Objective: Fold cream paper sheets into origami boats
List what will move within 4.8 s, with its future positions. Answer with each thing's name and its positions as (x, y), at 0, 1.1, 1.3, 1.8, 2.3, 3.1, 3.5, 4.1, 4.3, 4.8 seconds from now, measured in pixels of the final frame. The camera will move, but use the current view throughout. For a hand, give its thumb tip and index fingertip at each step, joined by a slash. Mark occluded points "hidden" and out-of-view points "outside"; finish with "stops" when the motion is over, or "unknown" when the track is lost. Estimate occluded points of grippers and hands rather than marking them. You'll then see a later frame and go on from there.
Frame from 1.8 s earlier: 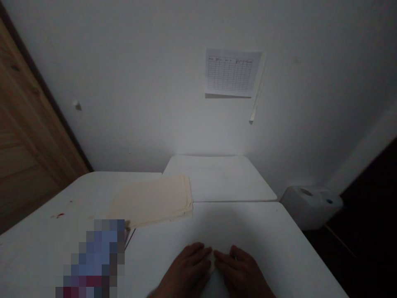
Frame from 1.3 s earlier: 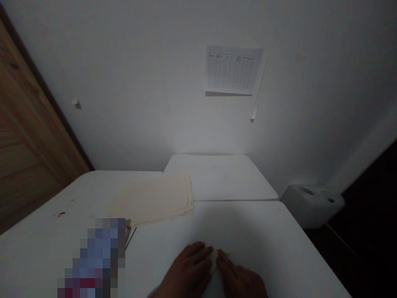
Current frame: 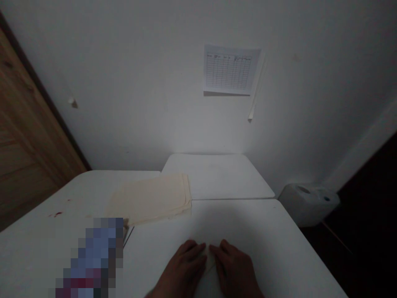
left hand: (203, 265)/(210, 265) (196, 265)/(198, 249) (190, 262)/(193, 245) (191, 272)/(208, 254) (194, 272)/(210, 253) (199, 276)/(211, 257) (197, 283)/(206, 277) (190, 285)/(206, 273) (191, 284)/(207, 268) (197, 263)/(205, 251)
right hand: (219, 258)/(210, 252) (215, 260)/(206, 248) (215, 259)/(206, 248) (215, 259)/(206, 248) (223, 263)/(213, 249) (228, 263)/(223, 249) (229, 263)/(224, 248) (227, 262)/(223, 247) (227, 263)/(223, 247) (225, 255)/(222, 248)

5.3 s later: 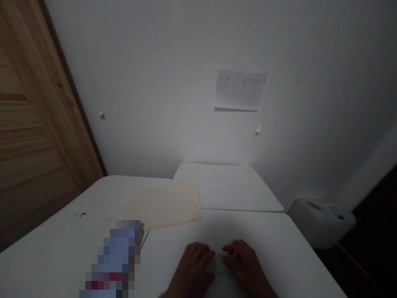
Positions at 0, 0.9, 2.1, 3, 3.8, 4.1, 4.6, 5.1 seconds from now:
folded cream paper: (218, 263) (210, 240) (216, 251) (220, 258) (218, 263) (218, 260) (219, 259) (222, 261)
left hand: (205, 271)/(216, 254) (209, 234)/(207, 228) (207, 250)/(215, 236) (210, 254)/(223, 255) (211, 260)/(217, 247) (220, 262)/(219, 245) (216, 259)/(216, 241) (212, 265)/(224, 260)
right hand: (226, 256)/(224, 253) (217, 248)/(215, 250) (222, 245)/(218, 240) (223, 242)/(220, 242) (223, 246)/(225, 242) (224, 245)/(228, 245) (225, 243)/(228, 239) (228, 249)/(223, 250)

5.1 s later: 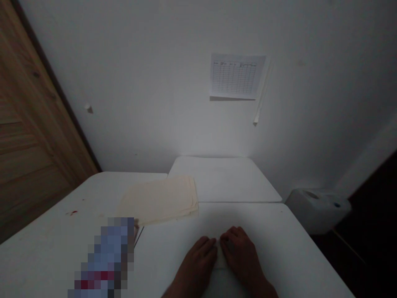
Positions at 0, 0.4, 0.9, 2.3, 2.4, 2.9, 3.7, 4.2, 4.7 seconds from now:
left hand: (209, 257)/(221, 252) (212, 255)/(222, 254) (211, 257)/(219, 251) (212, 263)/(223, 259) (212, 263)/(223, 258) (211, 263)/(218, 267) (206, 263)/(212, 261) (202, 262)/(207, 266) (206, 258)/(215, 249)
right hand: (226, 241)/(220, 242) (224, 245)/(219, 248) (225, 248)/(216, 243) (226, 255)/(221, 247) (226, 260)/(222, 246) (227, 264)/(218, 246) (226, 269)/(219, 245) stops

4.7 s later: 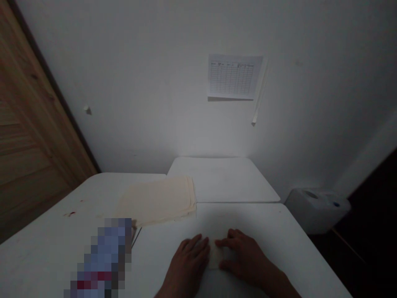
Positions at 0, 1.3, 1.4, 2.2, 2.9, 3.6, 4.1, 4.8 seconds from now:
folded cream paper: (213, 254) (213, 252) (214, 252) (207, 241) (208, 240) (203, 239) (207, 241) (208, 248)
left hand: (203, 258)/(213, 249) (201, 258)/(211, 243) (199, 260)/(210, 240) (205, 242)/(209, 241) (199, 243)/(205, 244) (198, 240)/(199, 228) (196, 243)/(199, 229) (196, 247)/(203, 238)
right hand: (224, 269)/(216, 245) (225, 265)/(221, 238) (227, 266)/(222, 240) (211, 242)/(207, 244) (219, 241)/(214, 240) (221, 244)/(217, 241) (221, 242)/(218, 234) (221, 244)/(212, 238)

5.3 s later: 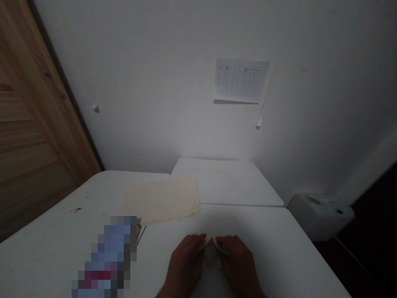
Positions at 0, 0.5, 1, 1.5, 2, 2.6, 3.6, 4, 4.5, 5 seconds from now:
left hand: (198, 251)/(207, 240) (198, 252)/(204, 256) (203, 261)/(212, 254) (202, 257)/(209, 250) (203, 260)/(212, 252) (211, 251)/(210, 252) (210, 254)/(208, 254) (210, 246)/(209, 255) (206, 242)/(206, 255) (197, 244)/(200, 246)
right hand: (224, 251)/(214, 244) (226, 255)/(215, 253) (228, 253)/(216, 251) (227, 261)/(220, 261) (227, 248)/(225, 239) (227, 249)/(225, 247) (228, 251)/(228, 256) (232, 244)/(232, 251) (231, 243)/(231, 250) (228, 246)/(228, 252)

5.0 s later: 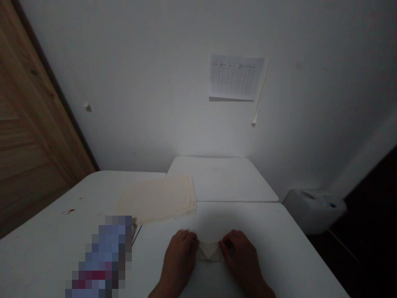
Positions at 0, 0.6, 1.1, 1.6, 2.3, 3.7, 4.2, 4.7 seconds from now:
folded cream paper: (208, 252) (213, 251) (209, 250) (208, 251) (208, 252) (221, 248) (219, 248) (208, 247)
left hand: (194, 241)/(197, 243) (203, 256)/(214, 252) (205, 259)/(213, 255) (203, 255)/(208, 253) (187, 267)/(194, 253) (206, 251)/(219, 246) (205, 252)/(210, 258) (206, 253)/(211, 260)
right hand: (224, 242)/(224, 248) (224, 246)/(217, 247) (221, 253)/(209, 245) (226, 256)/(211, 244) (230, 256)/(221, 242) (240, 261)/(230, 249) (241, 259)/(233, 252) (214, 247)/(207, 249)

